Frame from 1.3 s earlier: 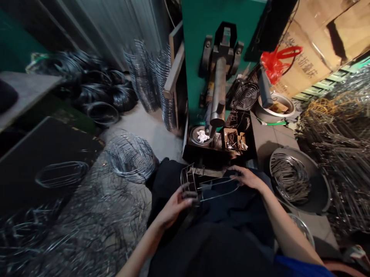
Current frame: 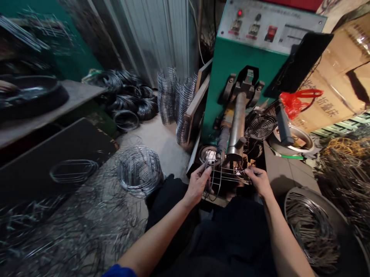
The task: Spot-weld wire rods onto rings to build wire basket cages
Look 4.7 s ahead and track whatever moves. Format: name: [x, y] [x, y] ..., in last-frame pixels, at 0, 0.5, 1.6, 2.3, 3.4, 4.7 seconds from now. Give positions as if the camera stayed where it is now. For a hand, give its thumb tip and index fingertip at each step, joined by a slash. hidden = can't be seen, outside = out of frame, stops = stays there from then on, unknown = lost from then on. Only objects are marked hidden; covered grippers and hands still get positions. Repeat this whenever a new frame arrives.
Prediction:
wire basket cage with long loop: [224, 177] [225, 176] [224, 172] [225, 200] [219, 232] [221, 227]
left hand: [212, 168]/[212, 163] [213, 168]/[212, 163] [212, 163]/[210, 156] [202, 197]/[207, 203] [211, 173]/[211, 175] [210, 170]/[211, 172]
right hand: [245, 170]/[255, 180] [249, 170]/[254, 177] [244, 165]/[251, 175] [258, 189]/[255, 186] [231, 176]/[228, 179] [230, 171]/[230, 178]

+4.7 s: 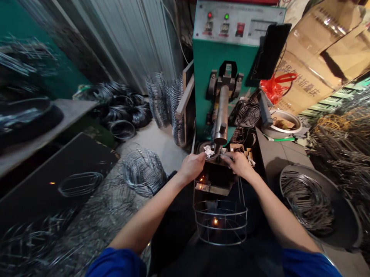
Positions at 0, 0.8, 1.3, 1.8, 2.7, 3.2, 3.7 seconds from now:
wire basket cage with long loop: [220, 204] [235, 200] [221, 183] [210, 174] [210, 173] [207, 167] [206, 164]
left hand: [204, 158]/[206, 160] [219, 204]/[214, 196] [214, 195]/[206, 183] [207, 191]/[198, 187] [205, 189]/[196, 185] [202, 187]/[193, 184] [200, 183]/[191, 179]
right hand: [222, 156]/[223, 162] [263, 193]/[261, 187] [305, 265]/[315, 276] [310, 266]/[315, 276] [246, 175]/[242, 174] [224, 169]/[217, 166] [219, 163]/[215, 162]

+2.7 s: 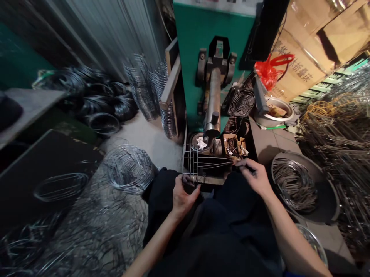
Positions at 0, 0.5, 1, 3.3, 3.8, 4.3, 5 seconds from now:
wire basket cage with long loop: [203, 168] [200, 161] [198, 158] [211, 200] [204, 182] [201, 168] [194, 158]
left hand: [198, 184]/[189, 181] [195, 182]/[185, 179] [193, 178]/[183, 175] [210, 223]/[207, 217] [204, 197]/[197, 188] [192, 179]/[188, 170] [183, 166]/[180, 157]
right hand: [241, 167]/[237, 167] [217, 162]/[211, 160] [213, 157]/[208, 156] [297, 245]/[298, 247] [281, 192]/[280, 192] [220, 168]/[213, 165] [212, 156]/[207, 154]

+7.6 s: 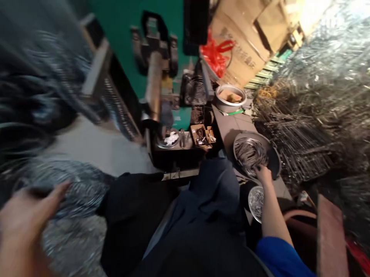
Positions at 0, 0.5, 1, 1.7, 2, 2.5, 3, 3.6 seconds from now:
oval wire ring cage: hidden hidden [158, 178] [143, 168] [144, 165] [149, 163] [152, 155] [153, 150]
U-shaped wire rod: hidden hidden [256, 153] [190, 151] [177, 160] [170, 158] [173, 150] [174, 145]
right hand: [254, 167]/[255, 167] [246, 168]/[247, 166] [260, 150]/[259, 152] [204, 147]/[206, 155] [192, 153]/[205, 160] [184, 149]/[197, 156] [183, 143]/[197, 149] [184, 137]/[198, 142]

